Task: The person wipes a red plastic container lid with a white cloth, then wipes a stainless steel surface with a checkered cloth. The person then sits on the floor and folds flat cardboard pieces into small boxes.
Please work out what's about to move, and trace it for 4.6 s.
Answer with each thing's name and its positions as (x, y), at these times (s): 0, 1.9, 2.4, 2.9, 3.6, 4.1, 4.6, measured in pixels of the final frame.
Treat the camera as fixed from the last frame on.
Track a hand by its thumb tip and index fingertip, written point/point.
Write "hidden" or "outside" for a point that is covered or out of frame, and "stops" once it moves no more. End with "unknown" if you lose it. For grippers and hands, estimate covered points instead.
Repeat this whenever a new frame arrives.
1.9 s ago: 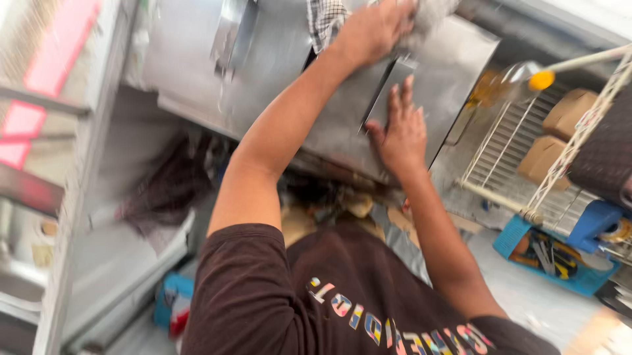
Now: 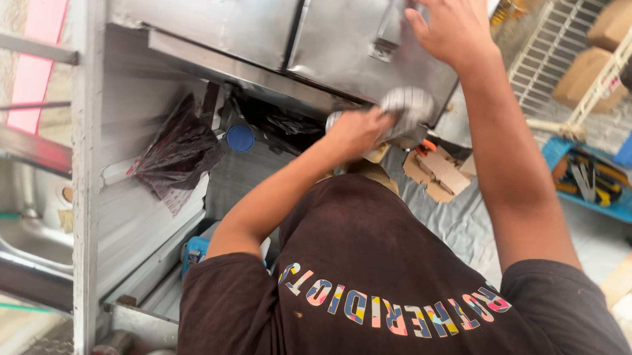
white checkered cloth: (405, 108) hidden outside outside (308, 9) (279, 39) (261, 48)
left hand: (377, 126)/(390, 108) outside outside outside outside outside outside

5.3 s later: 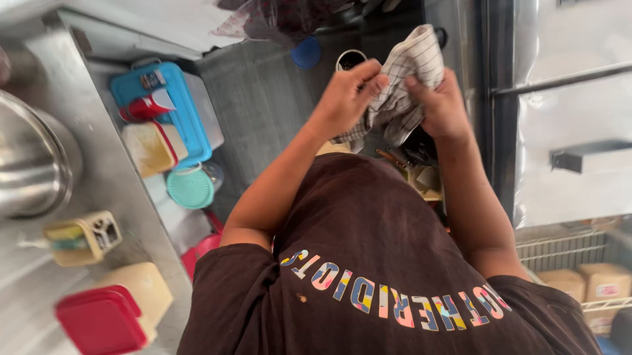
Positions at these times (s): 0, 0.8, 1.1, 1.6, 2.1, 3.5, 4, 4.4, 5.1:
white checkered cloth: (403, 84) outside outside (320, 34) outside hidden outside outside outside
left hand: (388, 79)/(378, 86) outside (320, 6)/outside (298, 7)/outside outside unknown
right hand: (407, 80)/(403, 66) outside (331, 5)/(321, 5) outside (351, 16)/outside unknown

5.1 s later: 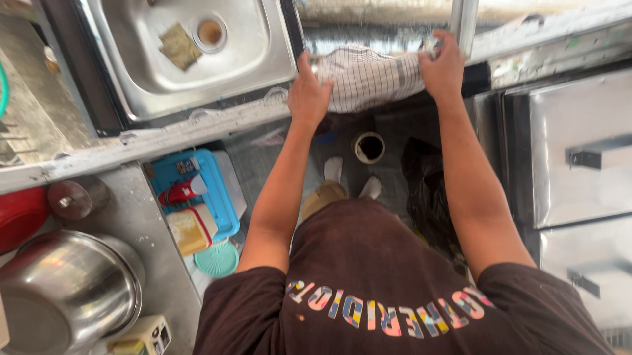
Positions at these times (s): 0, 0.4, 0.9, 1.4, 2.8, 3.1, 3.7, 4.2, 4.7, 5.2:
stack of flat cardboard box blanks: hidden hidden (395, 290) (395, 290) (395, 290) (395, 290) (395, 297) (382, 323) (380, 308) (374, 279)
left hand: (331, 80)/(306, 53) (333, 91)/(320, 67) (373, 157)/(383, 142) (373, 208)/(376, 196) (398, 296)/(407, 294) (405, 284)/(423, 282) (395, 284)/(409, 286) (383, 310)/(396, 316) (371, 285)/(383, 285) (368, 263)/(379, 266)
right hand: (420, 53)/(436, 33) (419, 64)/(436, 44) (389, 207)/(397, 192) (391, 318)/(393, 316) (386, 316)/(380, 311) (395, 289)/(382, 279) (388, 292)/(385, 294) (365, 318)/(363, 323) (356, 298)/(359, 308) (353, 269)/(354, 271)

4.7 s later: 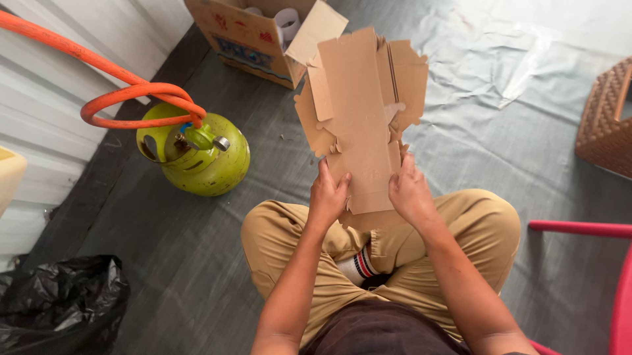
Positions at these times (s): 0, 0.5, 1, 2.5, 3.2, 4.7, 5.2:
stack of flat cardboard box blanks: (360, 123) (357, 152) (359, 143) (359, 146) (353, 150) (353, 144) (347, 134)
single brown cardboard box blank: hidden hidden hidden hidden hidden (365, 170) (383, 141)
left hand: (345, 175)/(325, 157) (345, 186)/(332, 169) (350, 175)/(344, 162) (349, 169)/(333, 153) (356, 175)/(327, 157) (349, 183)/(349, 173) (335, 173)/(324, 160)
right hand: (393, 172)/(404, 150) (378, 191)/(381, 184) (371, 159)/(371, 155) (373, 177)/(374, 152) (357, 175)/(366, 155) (364, 183)/(364, 182) (399, 151)/(401, 144)

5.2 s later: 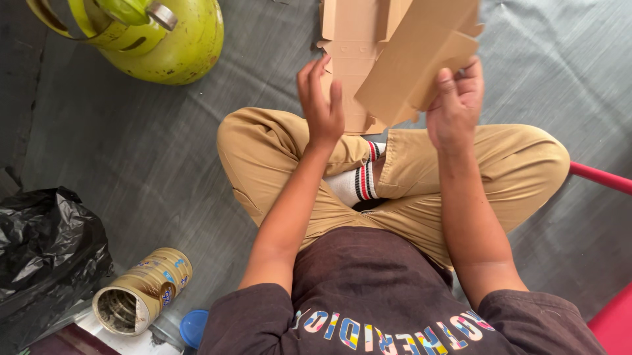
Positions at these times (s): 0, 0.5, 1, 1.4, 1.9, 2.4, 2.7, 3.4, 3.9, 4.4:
single brown cardboard box blank: (425, 44) (494, 6) (492, 45) (444, 65) (407, 72) (331, 93) (351, 102) (373, 129) (362, 89) (374, 90)
left hand: (342, 83)/(329, 59) (386, 125)/(378, 109) (374, 117)/(368, 112) (334, 135)/(328, 78) (321, 154)/(338, 105) (361, 133)/(352, 111) (365, 139)/(350, 111) (353, 156)/(363, 143) (340, 119)/(343, 106) (355, 113)/(356, 94)
right hand: (446, 66)/(452, 53) (408, 105)/(415, 82) (403, 108)/(405, 91) (377, 123)/(371, 102) (366, 121)/(362, 93) (370, 134)/(364, 128) (370, 145)/(371, 142) (363, 141)/(357, 148) (354, 105)/(352, 111) (363, 101)/(360, 110)

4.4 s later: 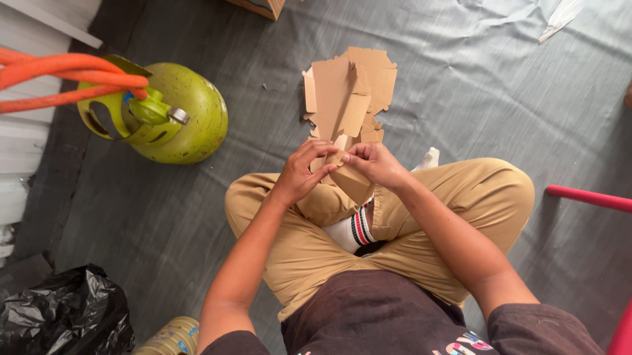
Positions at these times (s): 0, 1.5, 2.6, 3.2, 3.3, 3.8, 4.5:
single brown cardboard box blank: (351, 148) (344, 177) (361, 144) (349, 171) (348, 169) (344, 172) (351, 169)
left hand: (335, 168)/(334, 153) (328, 188)/(329, 182) (364, 182)/(312, 135) (330, 178)/(314, 152) (330, 185)/(322, 171) (315, 183)/(314, 178) (323, 183)/(318, 165)
right hand: (345, 158)/(344, 165) (338, 175)/(335, 184) (356, 143)/(343, 134) (336, 196)/(333, 190) (333, 198)/(343, 193) (332, 186)/(329, 191) (333, 176)/(329, 179)

